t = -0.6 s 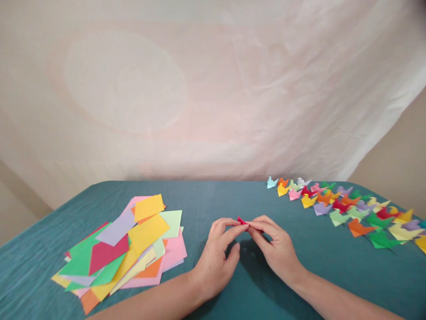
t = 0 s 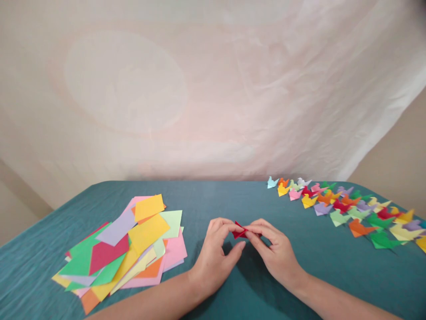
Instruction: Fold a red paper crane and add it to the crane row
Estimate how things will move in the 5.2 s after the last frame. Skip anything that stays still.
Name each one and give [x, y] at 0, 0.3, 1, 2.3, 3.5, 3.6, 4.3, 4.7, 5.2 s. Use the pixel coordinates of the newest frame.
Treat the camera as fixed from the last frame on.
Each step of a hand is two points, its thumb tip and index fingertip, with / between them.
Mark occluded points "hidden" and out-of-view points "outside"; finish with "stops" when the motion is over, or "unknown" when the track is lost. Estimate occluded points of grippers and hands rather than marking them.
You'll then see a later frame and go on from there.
red folded origami paper: [240, 230] [241, 231] [243, 235] [246, 248] stops
left hand: [241, 244]/[245, 234] [239, 238]/[242, 235] [241, 238]/[241, 238] [239, 239]/[241, 246] [239, 245]/[245, 243] [239, 246]/[247, 244] [241, 258]/[248, 246] [240, 262]/[251, 253] [237, 274]/[251, 263]
right hand: [249, 234]/[241, 230] [250, 235]/[242, 232] [249, 230]/[242, 232] [244, 235]/[246, 245] [244, 234]/[244, 236] stops

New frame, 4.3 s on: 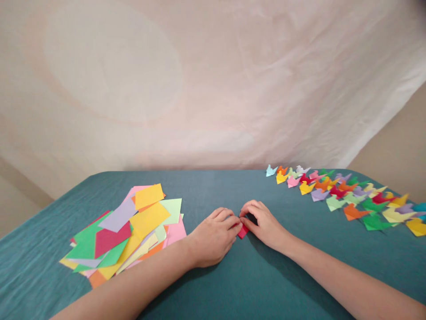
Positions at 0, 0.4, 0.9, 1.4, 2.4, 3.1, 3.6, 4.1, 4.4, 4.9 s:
left hand: [239, 240]/[246, 229] [237, 244]/[248, 236] [235, 254]/[248, 245] [221, 240]/[235, 243] [234, 239]/[236, 237] [234, 244]/[234, 243] [235, 240]/[246, 229] [237, 239]/[247, 231] [236, 241]/[248, 230] [235, 240]/[244, 232]
right hand: [243, 219]/[242, 219] [243, 218]/[241, 219] [243, 218]/[241, 219] [243, 219]/[241, 219] [245, 233]/[240, 228] [255, 253]/[237, 242] [261, 232]/[248, 237] [256, 233]/[241, 228] [257, 234]/[245, 232] [259, 229]/[245, 231]

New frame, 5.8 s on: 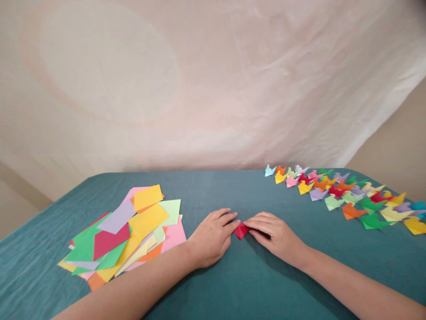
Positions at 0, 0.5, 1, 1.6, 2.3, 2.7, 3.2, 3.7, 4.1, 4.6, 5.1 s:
left hand: [231, 236]/[243, 224] [237, 237]/[242, 224] [238, 238]/[244, 227] [239, 238]/[240, 234] [236, 238]/[238, 239] [231, 245]/[235, 243] [228, 239]/[235, 240] [233, 250]/[241, 239] stops
right hand: [252, 231]/[243, 227] [253, 230]/[245, 227] [254, 231]/[245, 229] [252, 237]/[243, 233] [247, 231]/[244, 233] [244, 229]/[244, 233] stops

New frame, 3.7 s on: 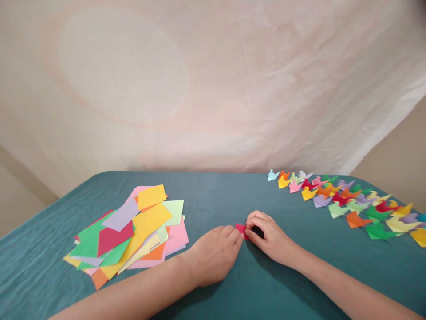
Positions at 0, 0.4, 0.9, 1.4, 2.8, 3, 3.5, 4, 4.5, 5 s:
right hand: [248, 230]/[249, 235] [247, 230]/[249, 234] [249, 231]/[251, 233] [248, 230]/[250, 233] [256, 240]/[242, 237] stops

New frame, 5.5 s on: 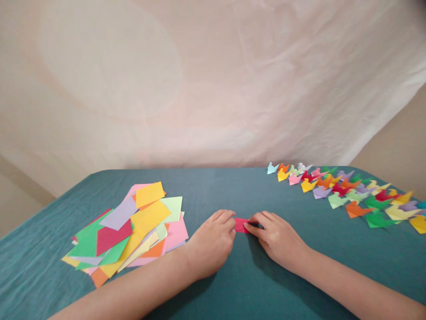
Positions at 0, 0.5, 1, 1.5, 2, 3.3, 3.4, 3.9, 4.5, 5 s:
left hand: [235, 240]/[236, 235] [233, 231]/[241, 229] [236, 233]/[243, 230] [237, 233]/[244, 229] [237, 233]/[244, 229] [237, 236]/[240, 237] [236, 235]/[239, 237] [232, 230]/[245, 222] [232, 229]/[244, 218] [237, 227]/[237, 221]
right hand: [255, 230]/[245, 229] [254, 229]/[246, 228] [254, 230]/[246, 228] [256, 232]/[245, 225] [256, 231]/[246, 225] [254, 236]/[244, 230] [253, 236]/[244, 230] [255, 236]/[243, 228] [247, 245]/[239, 232] [248, 242]/[240, 228]

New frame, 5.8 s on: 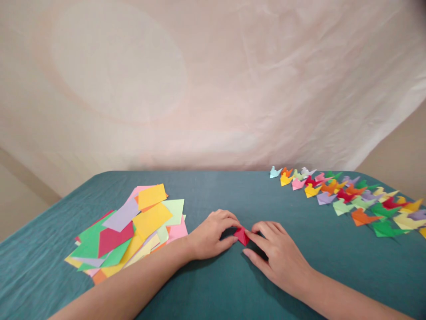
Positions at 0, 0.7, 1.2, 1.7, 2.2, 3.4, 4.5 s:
left hand: [238, 239]/[245, 230] [241, 240]/[247, 234] [241, 243]/[244, 234] [245, 244]/[246, 242] [247, 243]/[249, 242] [250, 237]/[249, 241] [248, 232]/[245, 236]
right hand: [248, 248]/[245, 239] [251, 243]/[245, 239] [254, 243]/[241, 237] [254, 238]/[244, 238] [254, 238]/[244, 239] [255, 236]/[249, 237] [272, 244]/[259, 248]

